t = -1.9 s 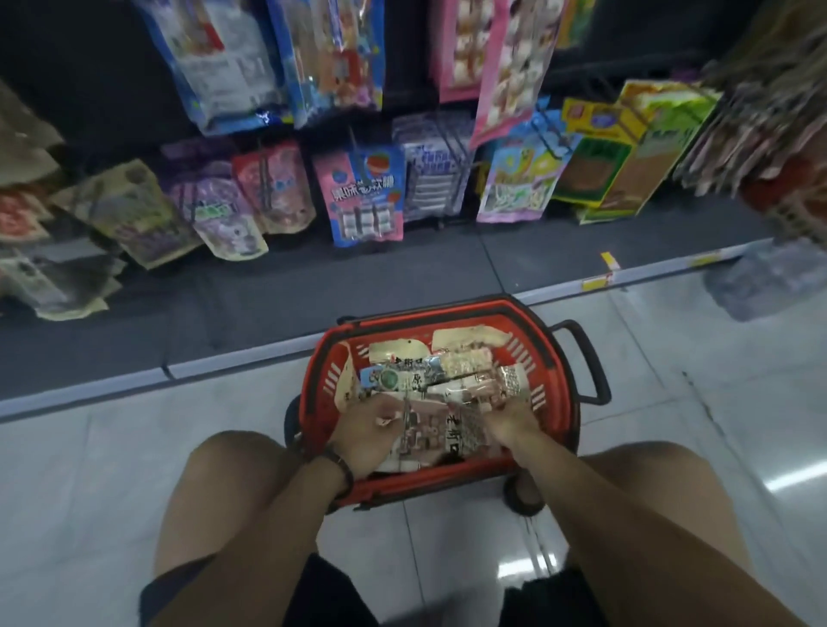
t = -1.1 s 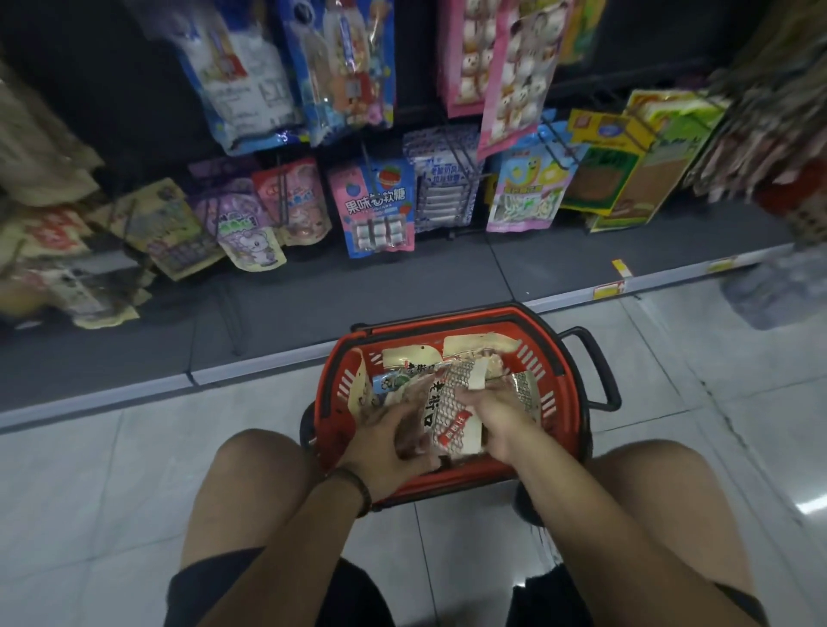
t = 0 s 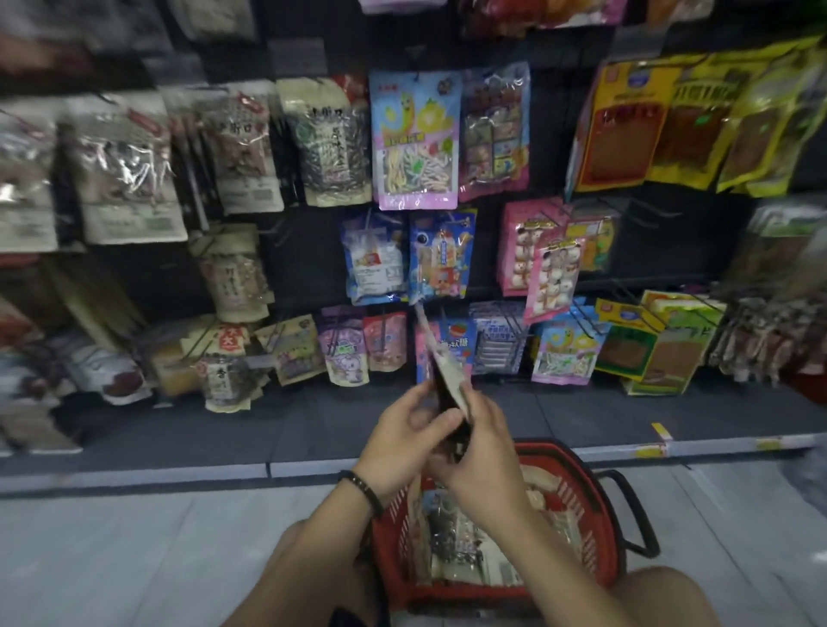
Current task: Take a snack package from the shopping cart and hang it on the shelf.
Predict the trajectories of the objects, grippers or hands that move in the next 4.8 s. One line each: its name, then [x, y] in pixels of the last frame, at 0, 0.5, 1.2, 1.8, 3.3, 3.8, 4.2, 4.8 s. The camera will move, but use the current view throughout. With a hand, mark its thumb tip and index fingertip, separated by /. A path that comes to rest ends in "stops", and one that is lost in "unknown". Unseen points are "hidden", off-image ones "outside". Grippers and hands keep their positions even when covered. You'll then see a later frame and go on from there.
large white illustrated sunflower seed bag: [446, 381] [403, 368] [331, 315] [253, 273] [213, 161] [225, 158] [227, 156] [232, 153]
left hand: [454, 416]/[452, 389] [372, 397]/[380, 403] [303, 333]/[312, 335] [216, 307]/[233, 307] [172, 161]/[151, 133] [206, 159]/[170, 137] [240, 205]/[212, 169] [317, 296]/[323, 296]
right hand: [412, 455]/[453, 379] [423, 415]/[432, 380] [354, 350]/[360, 328] [277, 310]/[283, 295] [231, 142]/[259, 120] [242, 134]/[269, 133] [244, 140]/[272, 154] [343, 311]/[343, 305]

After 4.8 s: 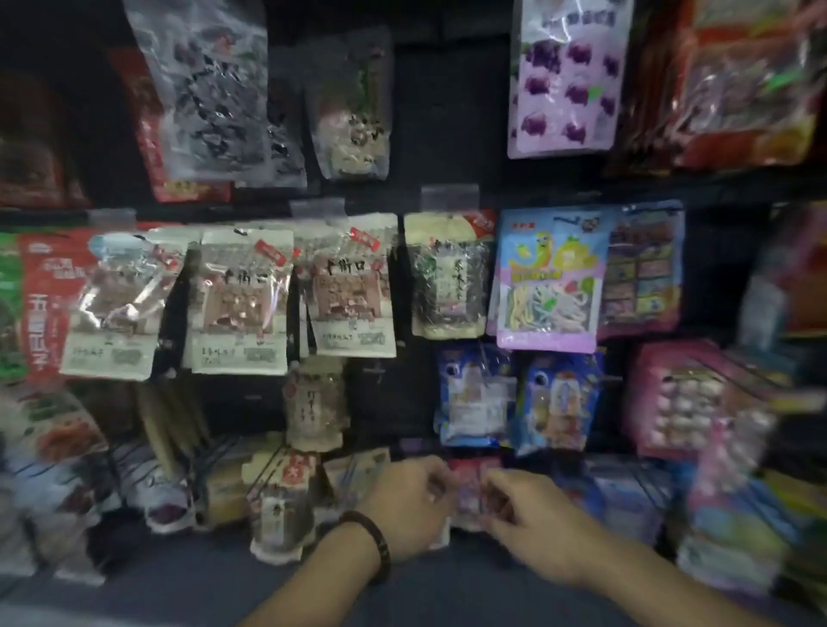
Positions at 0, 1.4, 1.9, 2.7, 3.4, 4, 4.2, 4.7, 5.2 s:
large white five-spice sunflower seed bag: hidden outside outside outside outside [418, 550] [350, 462] [323, 345] [324, 297]
left hand: [448, 494]/[455, 494] outside outside outside [487, 543]/[512, 553] [332, 452]/[353, 449] [292, 393]/[326, 425] [281, 277]/[280, 284] [283, 245]/[298, 269]
right hand: [484, 522]/[486, 515] outside outside outside [645, 581]/[619, 571] [481, 407]/[462, 411] [422, 354]/[411, 393] [355, 261]/[371, 293] [349, 215]/[372, 250]

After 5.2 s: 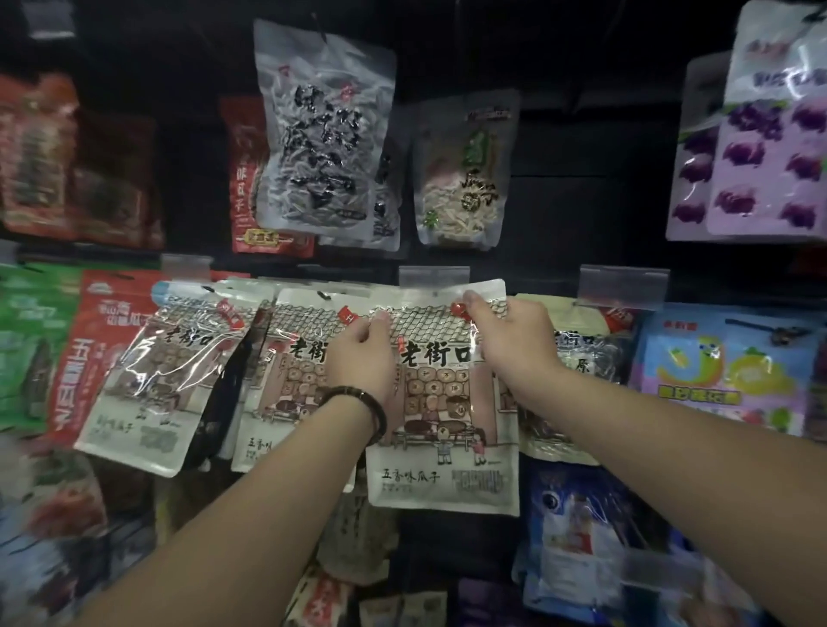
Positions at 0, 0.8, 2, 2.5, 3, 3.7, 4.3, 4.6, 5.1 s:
left hand: [377, 313]/[389, 344] [396, 323]/[378, 322] outside outside outside unknown
right hand: [468, 285]/[485, 330] [470, 296]/[489, 330] outside unknown

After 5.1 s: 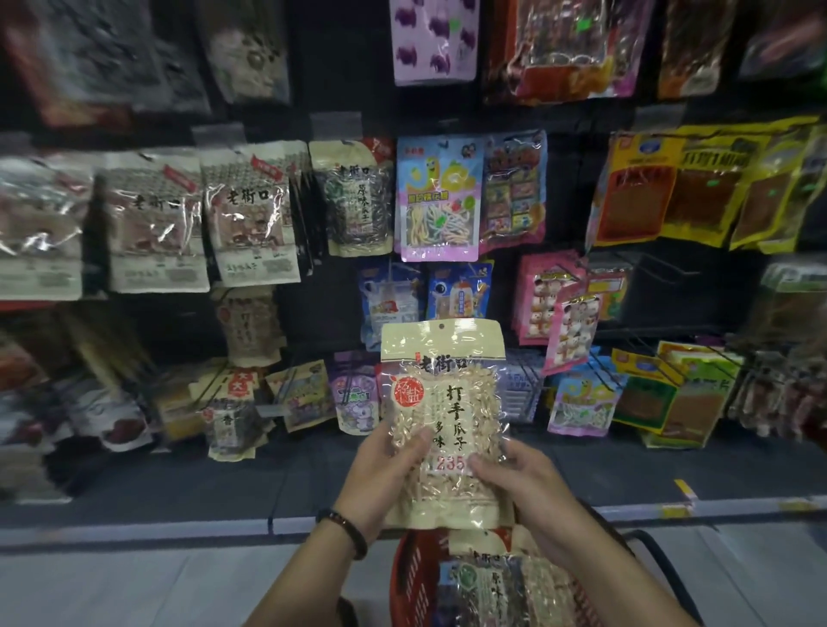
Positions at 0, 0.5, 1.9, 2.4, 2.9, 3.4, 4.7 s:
cream pouch of pale seeds: [446, 424] [352, 479] [205, 375] [203, 369] [203, 358] [234, 330] [246, 336]
left hand: [434, 429]/[404, 403] [358, 515]/[339, 484] [219, 421]/[214, 425] [220, 415]/[214, 416] [217, 406]/[200, 410] [246, 399]/[232, 390] [447, 603]/[450, 604]
right hand: [459, 462]/[468, 440] [367, 511]/[390, 465] [239, 363]/[232, 368] [241, 357]/[234, 364] [246, 348]/[236, 353] [266, 330]/[268, 325] [533, 617]/[533, 620]

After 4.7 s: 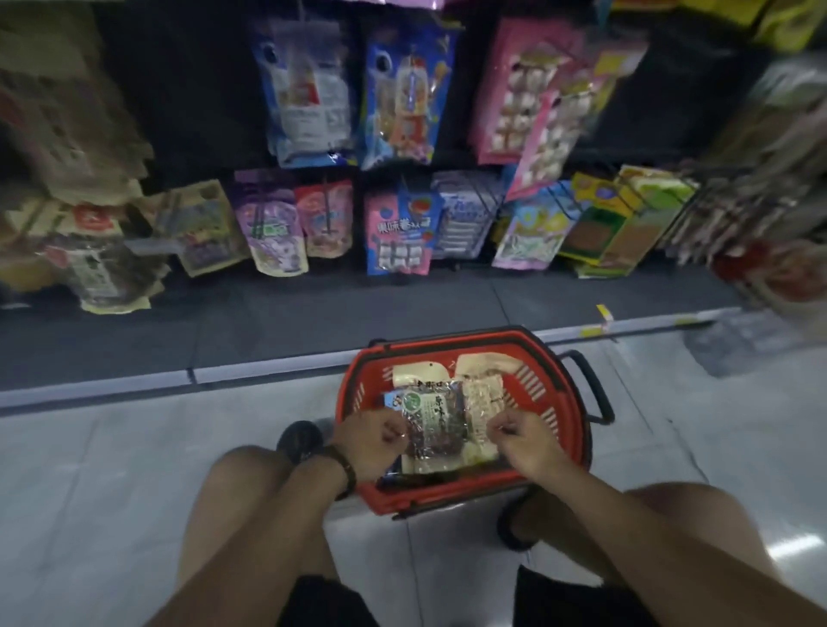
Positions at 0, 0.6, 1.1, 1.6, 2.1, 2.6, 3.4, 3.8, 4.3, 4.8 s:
cream pouch of dark seeds with red corner: [429, 419] [438, 404] [444, 401] [444, 392] [434, 317] [361, 166] outside outside outside outside
left hand: [405, 438]/[410, 439] [414, 435]/[412, 428] [447, 417]/[437, 414] [433, 394]/[417, 389] [425, 340]/[406, 323] [341, 158]/[309, 164] outside outside outside outside
right hand: [486, 436]/[487, 439] [445, 436]/[458, 442] [439, 437]/[441, 441] [451, 392]/[456, 397] [453, 315]/[444, 310] [372, 184]/[385, 168] outside outside outside outside

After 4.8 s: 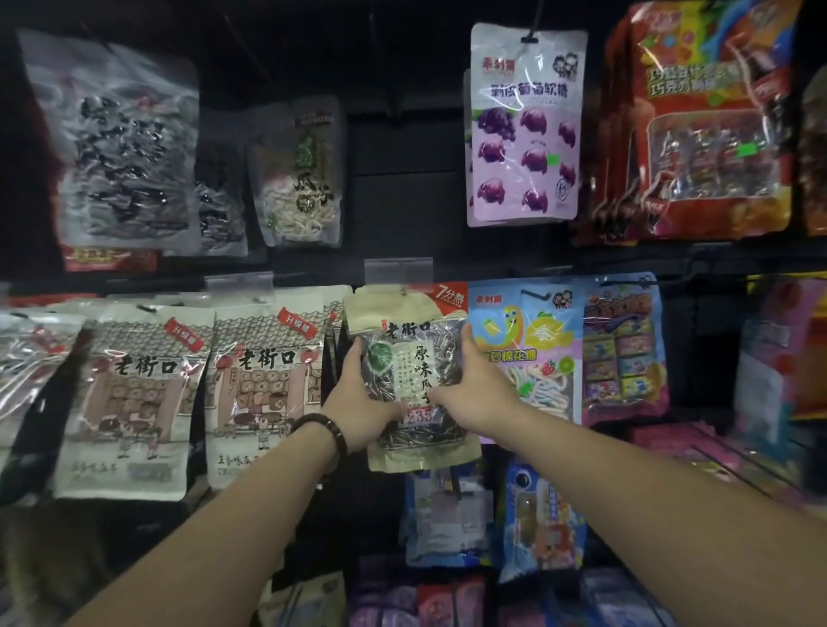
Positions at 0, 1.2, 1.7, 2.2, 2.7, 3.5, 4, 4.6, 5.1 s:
left hand: [406, 412]/[360, 336] outside outside outside outside outside outside outside outside
right hand: [431, 389]/[471, 313] outside outside outside outside outside outside outside outside

